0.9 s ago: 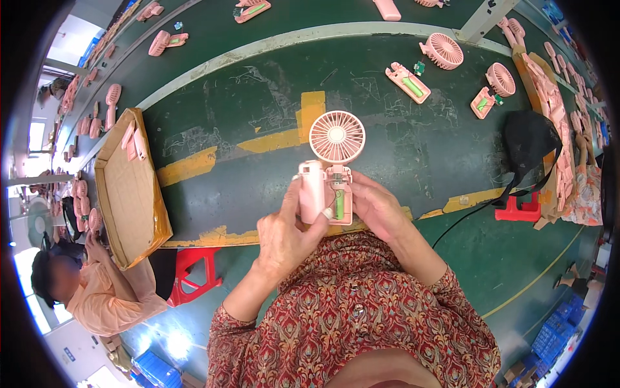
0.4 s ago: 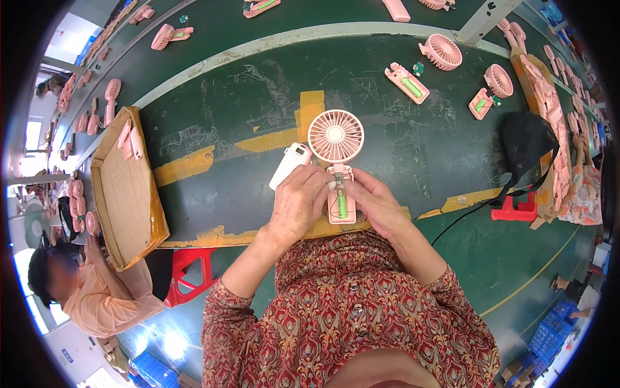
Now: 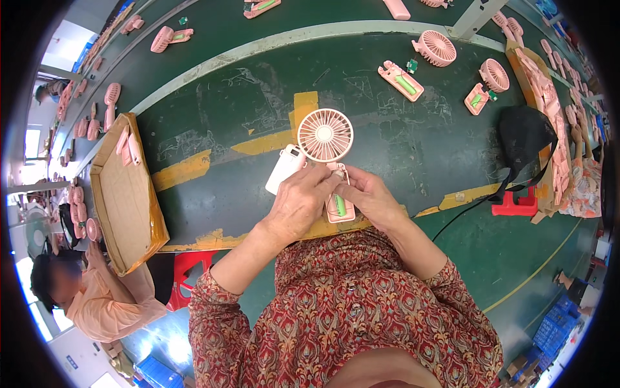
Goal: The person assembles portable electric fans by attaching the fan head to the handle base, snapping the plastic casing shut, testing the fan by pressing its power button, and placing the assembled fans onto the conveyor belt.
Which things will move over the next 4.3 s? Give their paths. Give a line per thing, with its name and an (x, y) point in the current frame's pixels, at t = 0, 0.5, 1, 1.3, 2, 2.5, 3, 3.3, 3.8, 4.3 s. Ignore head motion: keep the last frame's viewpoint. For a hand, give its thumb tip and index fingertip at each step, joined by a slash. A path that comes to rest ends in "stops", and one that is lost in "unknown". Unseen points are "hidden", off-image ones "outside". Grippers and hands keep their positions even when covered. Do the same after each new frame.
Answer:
pink handheld fan with handle base: (329, 158) (326, 151) (330, 159) (330, 158) (326, 160) (325, 161) (323, 163) (328, 164) (355, 164) (364, 158)
pink handle cover with small window: (285, 169) (285, 169) (284, 169) (284, 169) (328, 192) (325, 193) (324, 194) (329, 196) (339, 193) (346, 184)
left hand: (328, 191)/(338, 177) (336, 180)/(334, 178) (295, 174)/(294, 152) (285, 187)/(268, 166) (334, 210)/(313, 178) (332, 211)/(311, 182) (333, 213)/(313, 183) (336, 215)/(316, 184) (345, 209)/(334, 192) (348, 199)/(338, 189)
right hand: (337, 185)/(327, 168) (337, 188)/(327, 173) (343, 173)/(328, 173) (341, 174)/(327, 171) (338, 179)/(325, 171) (337, 183)/(323, 169) (336, 186)/(321, 169) (330, 185)/(324, 172) (343, 186)/(337, 161) (351, 176)/(344, 156)

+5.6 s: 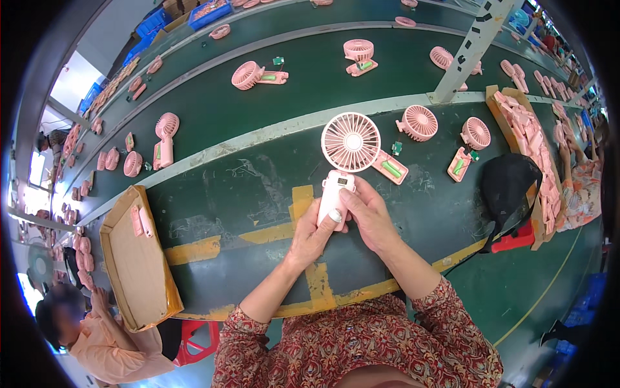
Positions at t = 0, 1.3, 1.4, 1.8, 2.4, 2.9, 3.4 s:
pink handheld fan with handle base: (344, 168) (228, 99) (234, 96) (276, 79) stops
pink handle cover with small window: (334, 199) (227, 111) (233, 107) (277, 94) stops
left hand: (338, 213)/(341, 205) (227, 124)/(212, 108) (233, 120)/(218, 103) (246, 160)/(233, 144) (246, 181)/(239, 170) (245, 180)/(237, 169) (248, 179)/(242, 167)
right hand: (345, 192)/(336, 177) (428, 178)/(424, 169) (477, 162)/(480, 153) (513, 139)/(533, 120) (508, 134)/(518, 116) (505, 129)/(511, 117) (516, 130)/(523, 118)

